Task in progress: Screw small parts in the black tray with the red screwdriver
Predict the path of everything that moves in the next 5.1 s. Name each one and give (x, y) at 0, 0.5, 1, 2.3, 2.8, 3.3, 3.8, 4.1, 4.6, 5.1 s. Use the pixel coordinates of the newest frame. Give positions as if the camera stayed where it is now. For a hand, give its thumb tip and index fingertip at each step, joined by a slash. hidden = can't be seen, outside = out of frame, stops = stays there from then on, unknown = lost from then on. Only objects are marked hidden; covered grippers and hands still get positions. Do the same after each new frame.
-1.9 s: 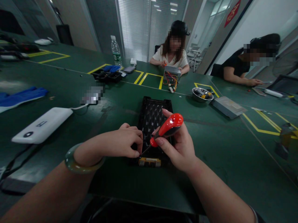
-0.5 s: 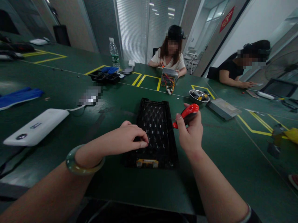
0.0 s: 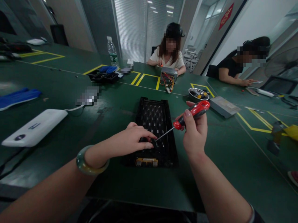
red and black screwdriver: (186, 119) (188, 119) (188, 119) (188, 121) (190, 121) (189, 123) (178, 126) (179, 125) (182, 124) (182, 125)
left hand: (153, 146)/(156, 141) (154, 151)/(154, 148) (153, 142)/(157, 143) (154, 153)/(156, 157) (157, 155)/(157, 157) (158, 153)/(157, 154) (156, 152)/(156, 153) (155, 155)/(156, 158) stops
right hand: (186, 111)/(187, 104) (188, 111)/(189, 102) (188, 111)/(189, 103) (183, 116)/(187, 107) (184, 116)/(187, 108) (183, 118)/(186, 109) (170, 125)/(173, 113) (171, 124)/(174, 112) (174, 122)/(178, 111) (174, 123)/(177, 111)

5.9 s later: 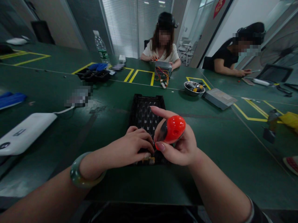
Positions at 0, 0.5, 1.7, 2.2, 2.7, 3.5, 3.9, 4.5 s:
red and black screwdriver: (169, 133) (165, 133) (170, 133) (191, 121) (175, 126) (191, 123) (195, 124) (197, 123)
left hand: (152, 155)/(153, 155) (151, 156)/(152, 156) (151, 155)/(152, 156) (149, 136)/(151, 137) (147, 134)/(151, 134) (154, 150)/(155, 149) (151, 140)/(157, 139) (155, 147)/(162, 146)
right hand: (155, 147)/(154, 110) (156, 147)/(154, 119) (161, 142)/(167, 115) (184, 120)/(193, 106) (167, 129)/(175, 113) (184, 122)/(193, 109) (186, 124)/(198, 109) (189, 122)/(200, 109)

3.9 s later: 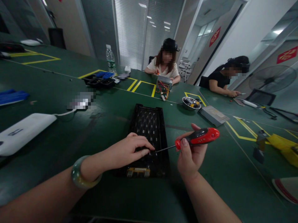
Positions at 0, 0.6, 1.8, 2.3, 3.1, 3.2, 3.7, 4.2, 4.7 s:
red and black screwdriver: (191, 140) (193, 139) (215, 164) (212, 155) (184, 138) (184, 138) (182, 138) (185, 141) (186, 151)
left hand: (149, 151)/(154, 151) (152, 158)/(158, 158) (150, 144)/(152, 144) (152, 155)/(156, 152) (150, 149)/(155, 145) stops
right hand: (183, 139)/(194, 126) (186, 138)/(196, 126) (204, 164)/(220, 153) (203, 155)/(215, 144) (178, 138)/(183, 129) (177, 137)/(182, 129) (175, 139)/(182, 131) (177, 143)/(184, 133) (174, 156)/(181, 142)

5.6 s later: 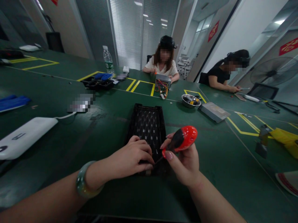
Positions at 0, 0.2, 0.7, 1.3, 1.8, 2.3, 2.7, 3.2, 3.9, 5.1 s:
red and black screwdriver: (176, 144) (174, 143) (173, 143) (172, 142) (173, 142) (200, 136) (201, 132) (161, 134) (153, 138) (156, 137)
left hand: (153, 167)/(154, 168) (154, 168)/(154, 168) (154, 168)/(153, 168) (154, 168)/(153, 167) (154, 168)/(153, 167) (154, 168)/(153, 167) (155, 164)/(155, 162) (145, 134)/(149, 135) (143, 130)/(145, 131) (132, 128)/(136, 123)
right hand: (165, 154)/(169, 141) (166, 153)/(167, 133) (165, 156)/(171, 131) (162, 154)/(164, 135) (167, 153)/(170, 129) (196, 139)/(201, 123) (198, 134)/(204, 121) (164, 138)/(155, 131) (156, 140)/(149, 140) (162, 136)/(161, 131)

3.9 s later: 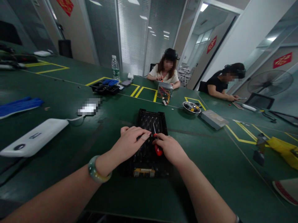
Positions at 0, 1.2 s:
left hand: (148, 134)/(150, 135) (137, 132)/(140, 127)
right hand: (160, 144)/(153, 144) (165, 141)/(164, 135)

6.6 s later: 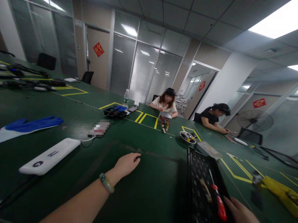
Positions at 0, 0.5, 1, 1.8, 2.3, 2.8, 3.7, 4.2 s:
small yellow circuit board: hidden (155, 167) (153, 168) (151, 165) (152, 175) (141, 201) (138, 202) (138, 202)
left hand: (139, 159)/(140, 155) (142, 151)/(144, 153) (143, 155)/(141, 151) (137, 196)/(134, 196) (141, 173)/(141, 175) stops

